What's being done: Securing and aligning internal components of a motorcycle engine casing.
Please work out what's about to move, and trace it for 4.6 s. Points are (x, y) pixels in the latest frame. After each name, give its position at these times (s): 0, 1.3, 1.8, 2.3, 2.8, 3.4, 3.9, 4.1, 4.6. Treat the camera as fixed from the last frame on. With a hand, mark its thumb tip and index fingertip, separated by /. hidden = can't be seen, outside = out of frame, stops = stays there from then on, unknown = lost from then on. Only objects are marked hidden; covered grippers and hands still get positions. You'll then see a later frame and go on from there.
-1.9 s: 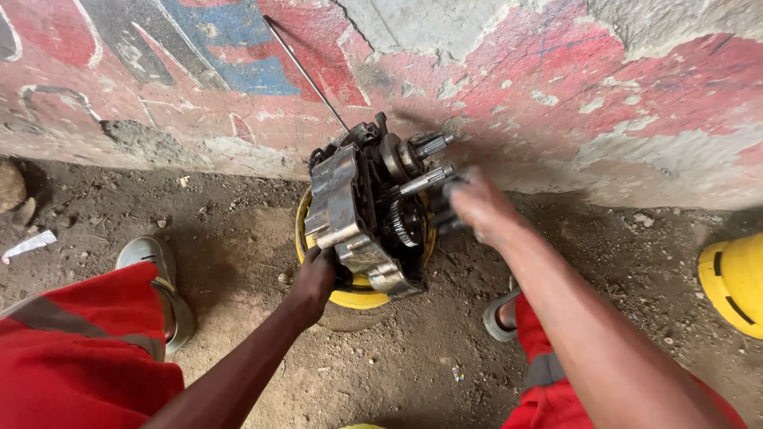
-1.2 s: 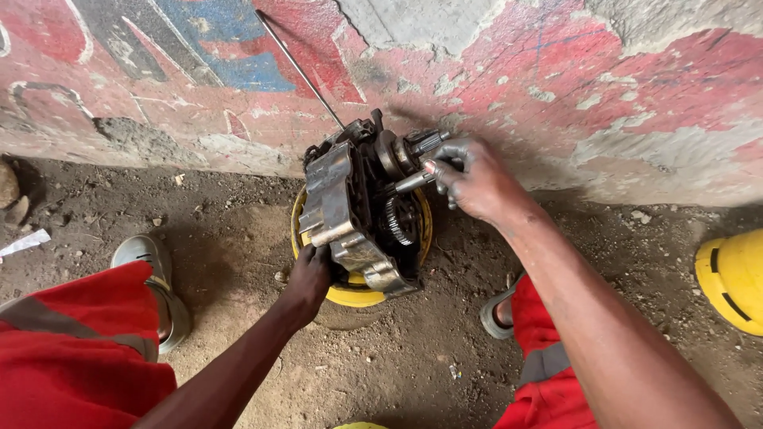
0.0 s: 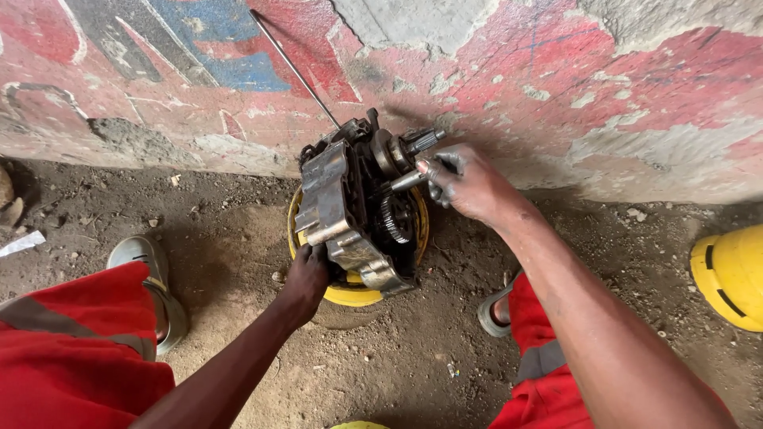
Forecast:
left hand: (312, 245)/(325, 258) (325, 248)/(331, 254) (327, 249)/(334, 257) (326, 250)/(331, 257) (322, 248)/(332, 248) (329, 249)/(338, 261) stops
right hand: (422, 165)/(428, 184) (413, 193)/(419, 192) (402, 190)/(408, 198) (400, 184)/(408, 200) (401, 185)/(408, 199) (400, 185)/(407, 200) (401, 189)/(407, 201) (399, 187)/(403, 201) (428, 183)/(435, 188)

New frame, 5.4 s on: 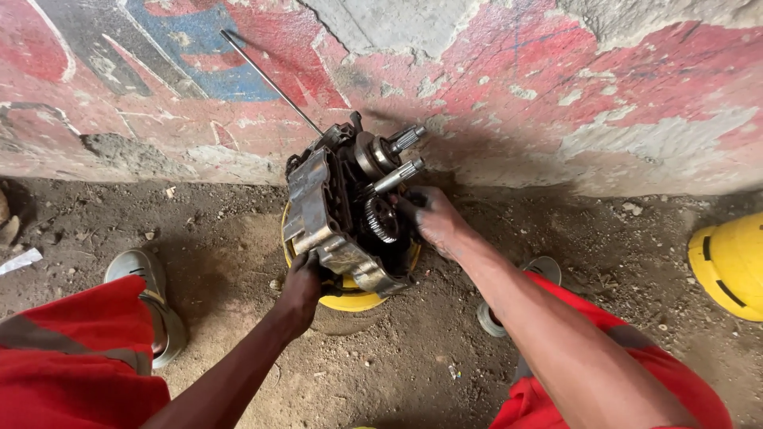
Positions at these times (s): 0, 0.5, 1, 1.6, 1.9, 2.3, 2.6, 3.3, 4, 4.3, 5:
left hand: (312, 252)/(325, 257) (315, 252)/(326, 258) (311, 254)/(323, 259) (310, 247)/(319, 250) (306, 247)/(316, 247) (311, 247)/(316, 250) (315, 238)/(320, 243) (325, 226)/(328, 234) (332, 229)/(339, 226) (328, 238)/(338, 232) (326, 239)/(335, 234)
right hand: (394, 194)/(399, 205) (390, 200)/(389, 199) (390, 195)/(384, 209) (394, 197)/(397, 204) (398, 201)/(402, 211) (388, 192)/(401, 204) (386, 185)/(396, 196) (387, 194)/(382, 198) (389, 184)/(379, 207) (394, 194)/(395, 204) (400, 220)/(393, 210)

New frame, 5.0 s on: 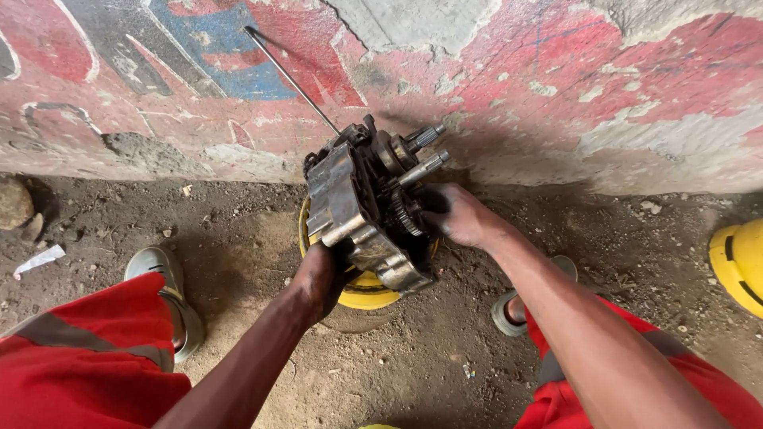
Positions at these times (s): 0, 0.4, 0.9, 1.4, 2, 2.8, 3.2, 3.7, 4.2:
left hand: (344, 237)/(352, 232) (342, 236)/(352, 232) (339, 240)/(350, 236) (334, 239)/(345, 236) (321, 239)/(336, 238) (336, 249)/(347, 247) (339, 248)/(346, 247) (303, 244)/(311, 240) (378, 250)/(352, 246)
right hand: (417, 218)/(410, 208) (417, 216)/(411, 203) (418, 216)/(409, 208) (410, 182)/(412, 191) (411, 186)/(415, 206) (411, 191)/(406, 210) (409, 188)/(405, 211) (412, 190)/(410, 211) (410, 197)/(402, 202)

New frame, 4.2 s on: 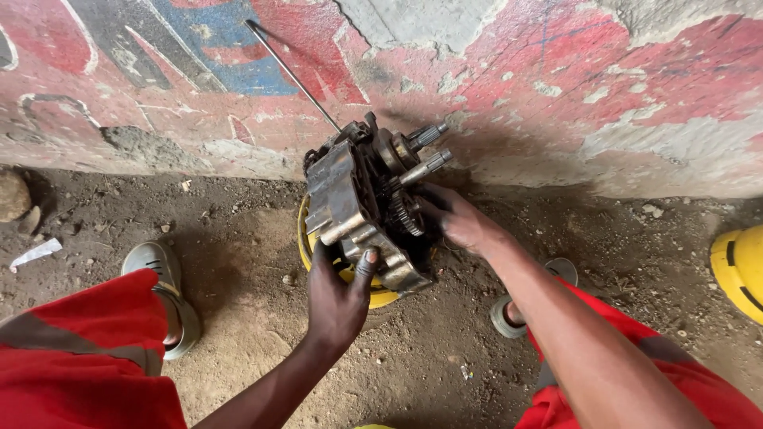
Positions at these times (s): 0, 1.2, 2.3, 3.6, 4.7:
right hand: (411, 196)/(403, 201) (413, 197)/(409, 206) (414, 191)/(409, 207) (413, 189)/(414, 210) (412, 193)/(409, 207)

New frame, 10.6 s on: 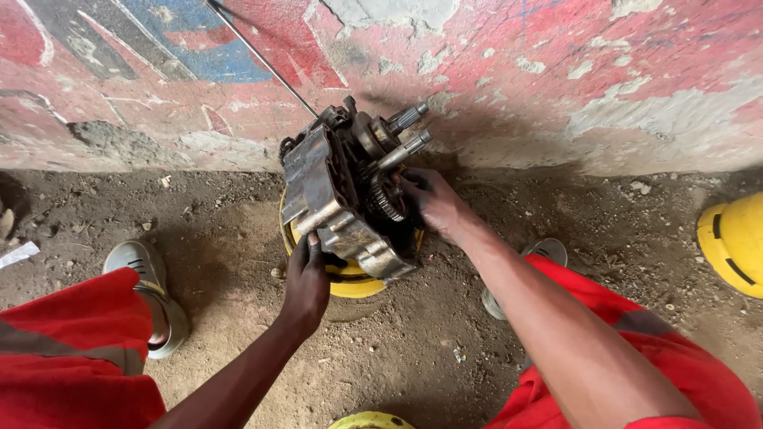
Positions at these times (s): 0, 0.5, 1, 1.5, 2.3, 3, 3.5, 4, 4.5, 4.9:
left hand: (310, 243)/(319, 233) (313, 239)/(328, 235) (313, 238)/(323, 231) (310, 232)/(329, 241) (319, 240)/(323, 215) (312, 252)/(312, 230) (312, 237)/(331, 240) (316, 236)/(318, 221) (309, 232)/(327, 233) (310, 231)/(334, 244)

